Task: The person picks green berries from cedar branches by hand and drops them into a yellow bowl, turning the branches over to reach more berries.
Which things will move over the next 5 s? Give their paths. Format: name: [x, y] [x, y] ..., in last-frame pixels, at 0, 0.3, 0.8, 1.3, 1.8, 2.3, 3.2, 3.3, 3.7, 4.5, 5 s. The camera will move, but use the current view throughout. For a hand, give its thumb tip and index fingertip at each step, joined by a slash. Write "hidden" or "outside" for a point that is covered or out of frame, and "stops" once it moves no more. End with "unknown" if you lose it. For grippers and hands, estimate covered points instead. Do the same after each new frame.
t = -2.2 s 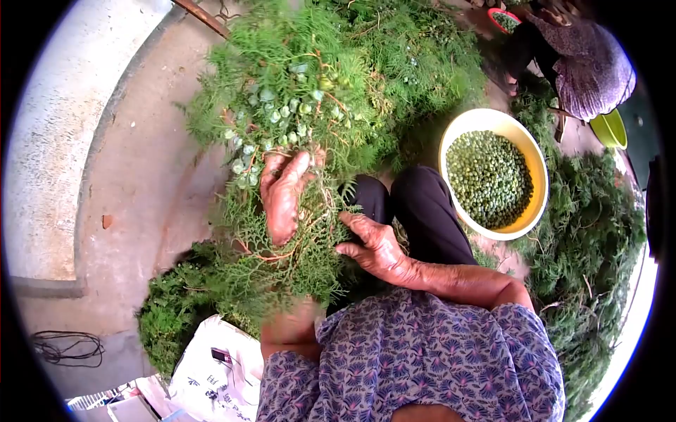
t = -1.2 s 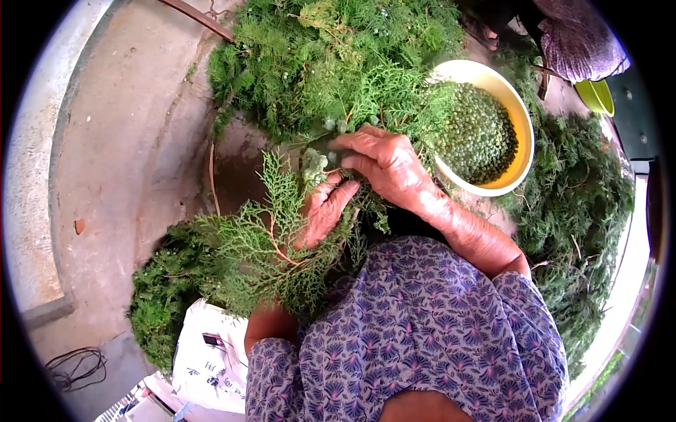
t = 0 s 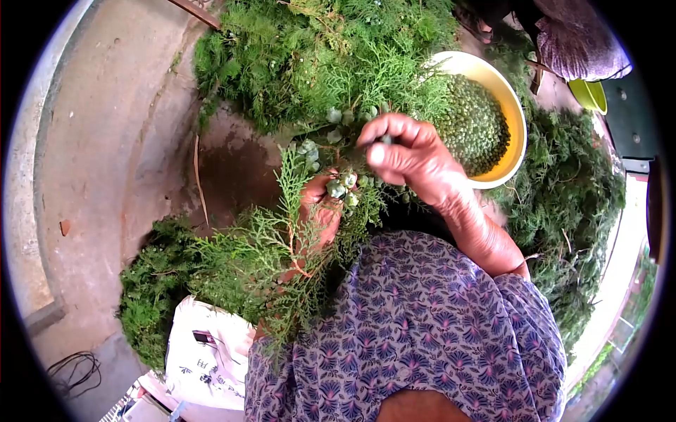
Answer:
cedar branch with green berries: [333, 190] [331, 190] [335, 189] [337, 187] [339, 183] [333, 180] [335, 182] [336, 183] [343, 186] stops
left hand: [344, 188]/[349, 178] [344, 188]/[349, 178] [336, 179]/[347, 168] [341, 183]/[351, 177] [348, 172]/[352, 163] [321, 195]/[325, 186] [343, 172]/[337, 168] [338, 170]/[337, 173] [346, 191]/[346, 170] [347, 179]/[350, 175] [353, 186]/[346, 175]
right hand: [375, 154]/[364, 144] [360, 179]/[363, 166] [404, 137]/[399, 135] [366, 205]/[368, 191] [373, 190]/[378, 166] [418, 165]/[408, 160] [403, 180]/[402, 182] [403, 170]/[393, 170] [369, 205]/[372, 180] [369, 197]/[373, 177] [364, 194]/[368, 181]

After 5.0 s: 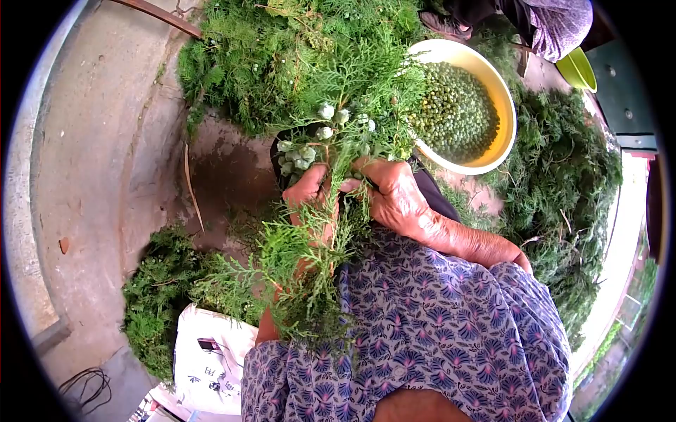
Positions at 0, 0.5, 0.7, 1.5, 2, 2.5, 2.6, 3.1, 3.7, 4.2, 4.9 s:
cedar branch with green berries: [330, 179] [320, 177] [320, 175] [311, 175] [311, 176] [314, 176] [313, 174] [318, 172] [315, 173] [312, 177] [318, 172]
left hand: [338, 182]/[331, 171] [331, 188]/[326, 166] [342, 170]/[331, 165] [300, 199]/[319, 176] [305, 181]/[324, 181] [320, 199]/[333, 170] [310, 184]/[322, 173] [324, 170]/[327, 166] [323, 173]/[335, 163] [319, 169]/[322, 161] [328, 158]/[333, 163]
right hand: [348, 189]/[351, 175] [374, 186]/[366, 174] [354, 173]/[353, 157] [480, 96]/[482, 81] [378, 163]/[376, 149] [343, 175]/[343, 161] [343, 169]/[341, 155] [355, 159]/[346, 145] [383, 125]/[375, 129] [347, 178]/[344, 154] [415, 129]/[402, 140]

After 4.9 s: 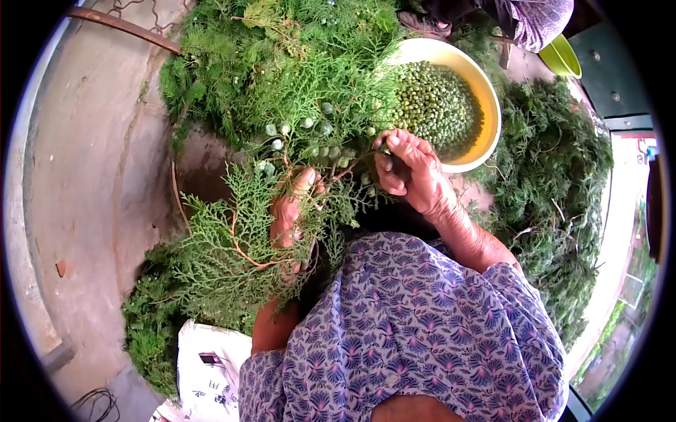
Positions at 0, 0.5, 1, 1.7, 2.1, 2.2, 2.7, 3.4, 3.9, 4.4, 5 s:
cedar branch with green berries: [301, 185] [312, 182] [308, 174] [319, 176] [291, 172] [291, 172] [291, 172] [291, 172] [278, 186] [276, 181] [278, 162]
left hand: [309, 170]/[315, 175] [344, 184]/[339, 177] [332, 178]/[332, 172] [207, 299]/[208, 245] [341, 190]/[335, 177] [334, 185]/[335, 178] [359, 200]/[360, 192] [378, 236]/[371, 220] [274, 192]/[278, 184] [277, 175]/[280, 171] [285, 165]/[284, 155]
right hand: [394, 136]/[382, 147] [404, 130]/[402, 130] [439, 125]/[428, 119] [394, 156]/[385, 114] [355, 199]/[339, 152] [354, 198]/[342, 151] [392, 145]/[374, 151] [423, 133]/[410, 137] [345, 172]/[332, 181] [339, 171]/[331, 173] [293, 140]/[287, 120]

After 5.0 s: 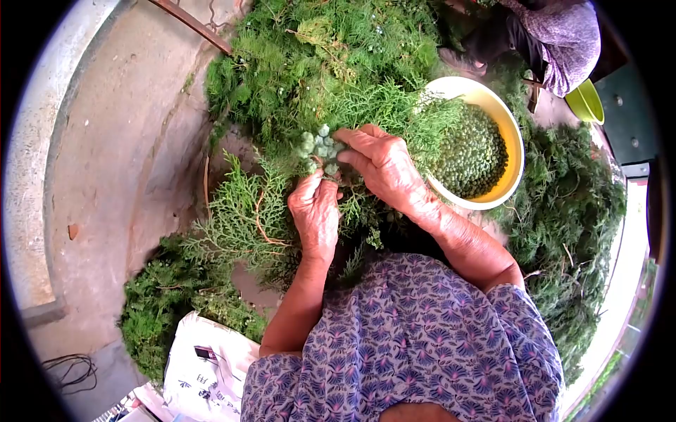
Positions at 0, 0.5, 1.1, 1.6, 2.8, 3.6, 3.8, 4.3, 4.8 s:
cedar branch with green berries: [327, 174] [317, 138] [275, 85] [277, 64] [286, 60] [287, 64] [286, 61] [290, 80] [296, 93]
left hand: [331, 178]/[331, 169] [337, 114]/[338, 113] [300, 52]/[296, 51] [298, 51]/[297, 55] [299, 40]/[291, 49] [285, 41]/[296, 43] [289, 37]/[292, 42] [314, 59]/[310, 56] [293, 85]/[291, 80]
right hand: [345, 157]/[343, 138] [364, 96]/[359, 109] [371, 25]/[355, 25] [294, 38]/[318, 28] [307, 40]/[309, 44] [315, 39]/[314, 41] [379, 42]/[378, 40] [496, 111]/[496, 110] [322, 55]/[298, 33]

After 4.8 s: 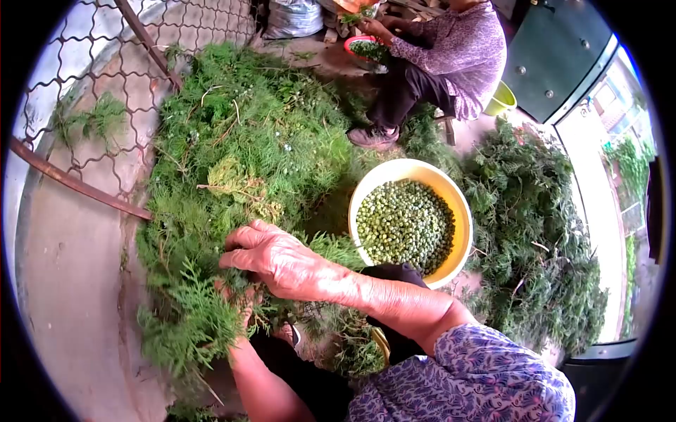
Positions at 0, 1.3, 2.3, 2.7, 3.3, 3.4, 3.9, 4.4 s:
cedar branch with green berries: [243, 290] [229, 299] [238, 303] [237, 304] [224, 293] [223, 297] [234, 291] [217, 289]
left hand: [235, 280]/[229, 271] [225, 281]/[225, 270] [249, 282]/[232, 272] [246, 286]/[234, 273] [225, 271]/[214, 262] [225, 270]/[217, 261] [227, 280]/[229, 266] [227, 274]/[227, 266]
right hand: [257, 270]/[222, 257] [255, 226]/[245, 222] [240, 266]/[239, 268] [254, 236]/[247, 243] [267, 210]/[261, 207] [247, 249]/[243, 244] [248, 278]/[230, 266] [255, 211]/[253, 210]

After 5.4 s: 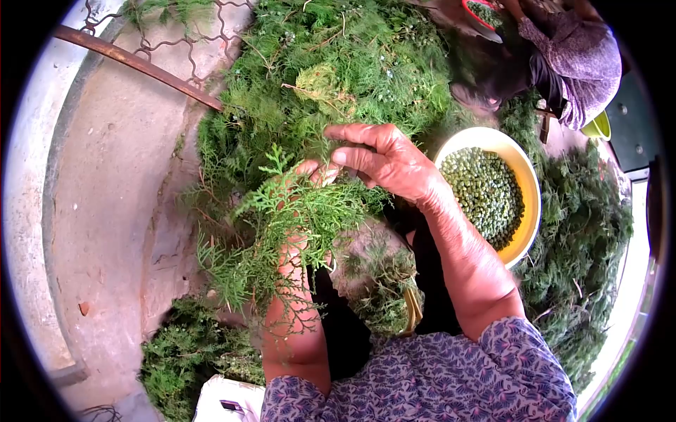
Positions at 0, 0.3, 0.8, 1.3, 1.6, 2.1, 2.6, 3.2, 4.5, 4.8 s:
cedar branch with green berries: [298, 200] [300, 195] [307, 260] [282, 345] outside [368, 364] [358, 358] [357, 359] [352, 352] [352, 358]
left hand: [320, 167]/[317, 163] [312, 177]/[312, 176] [329, 218]/[333, 213] [220, 375]/[219, 342] outside [325, 362]/[328, 376] [328, 358]/[332, 359] [349, 351]/[349, 362] [294, 356]/[304, 365] [306, 358]/[314, 369]
right hand: [335, 156]/[326, 137] [333, 164]/[339, 154] [358, 180]/[350, 200] [560, 183]/[552, 165] [540, 221]/[561, 200] [561, 198]/[554, 198] [544, 204]/[547, 202] [360, 364]/[362, 347] [357, 370]/[344, 362] [343, 364]/[334, 358]

